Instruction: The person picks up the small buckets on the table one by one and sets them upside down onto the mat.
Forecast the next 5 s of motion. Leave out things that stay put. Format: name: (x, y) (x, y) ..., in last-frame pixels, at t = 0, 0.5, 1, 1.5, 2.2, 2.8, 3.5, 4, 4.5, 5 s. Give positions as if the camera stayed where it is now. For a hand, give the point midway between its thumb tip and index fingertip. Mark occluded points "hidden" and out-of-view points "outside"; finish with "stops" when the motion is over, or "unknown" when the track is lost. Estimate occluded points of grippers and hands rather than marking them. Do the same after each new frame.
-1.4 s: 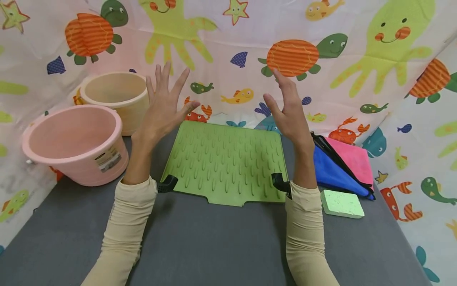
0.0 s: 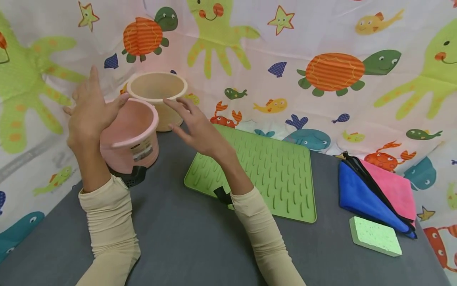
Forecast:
pink plastic bucket: (127, 137) (127, 137) (127, 135) (143, 143) (145, 144) (163, 135) (221, 118) (253, 110) (260, 113) (266, 103)
left hand: (114, 80) (106, 96) (108, 101) (123, 110) (131, 120) (150, 113) (199, 100) (217, 85) (221, 81) (214, 82)
right hand: (169, 114) (153, 136) unknown

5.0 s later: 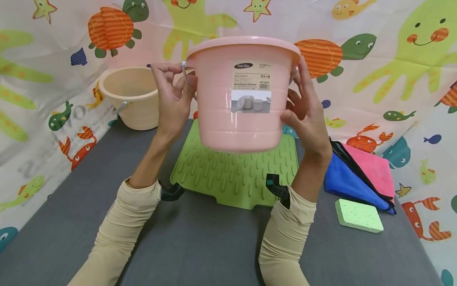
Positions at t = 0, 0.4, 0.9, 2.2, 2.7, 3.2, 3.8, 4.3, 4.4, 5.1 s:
pink plastic bucket: (241, 95) (252, 82) (255, 82) (248, 104) (235, 102) (224, 114) (216, 128) (215, 137) stops
left hand: (190, 75) (206, 93) (214, 95) (217, 92) (207, 96) (207, 114) (202, 132) (199, 141) (197, 142) (195, 137)
right hand: (292, 85) (301, 79) (297, 84) (281, 115) (266, 105) (252, 109) (241, 121) (239, 129) (238, 128) (233, 115)

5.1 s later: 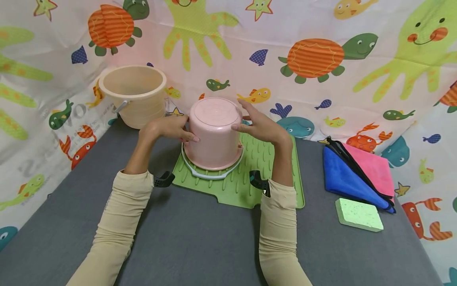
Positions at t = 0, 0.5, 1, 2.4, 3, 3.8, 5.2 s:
cream plastic bucket: (135, 96) (135, 96) (135, 96) (135, 96) (136, 97) (135, 98) (138, 115)
left hand: (197, 136) (197, 137) (193, 117) (148, 92) (143, 96) (138, 101) (133, 126)

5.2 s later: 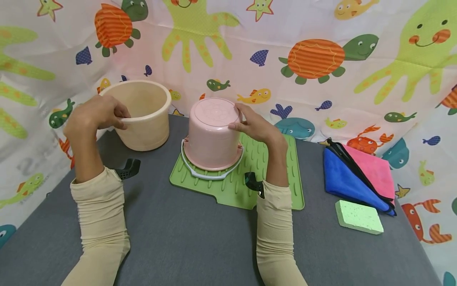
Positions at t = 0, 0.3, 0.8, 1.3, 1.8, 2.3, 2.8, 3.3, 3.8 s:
cream plastic bucket: (138, 115) (139, 120) (141, 126) (140, 129) (142, 130) (138, 119) (135, 99) (166, 83) (236, 100)
left hand: (132, 127) (130, 132) (126, 141) (133, 144) (129, 130) (121, 121) (112, 104) (134, 94) (193, 103)
right hand: (232, 115) (232, 115) (231, 116) (231, 116) (231, 116) (231, 116) (232, 115) (231, 102) (286, 98)

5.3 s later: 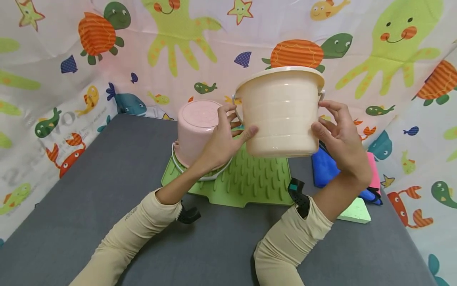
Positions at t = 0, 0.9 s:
cream plastic bucket: (280, 112) (280, 129)
left hand: (246, 116) (258, 126)

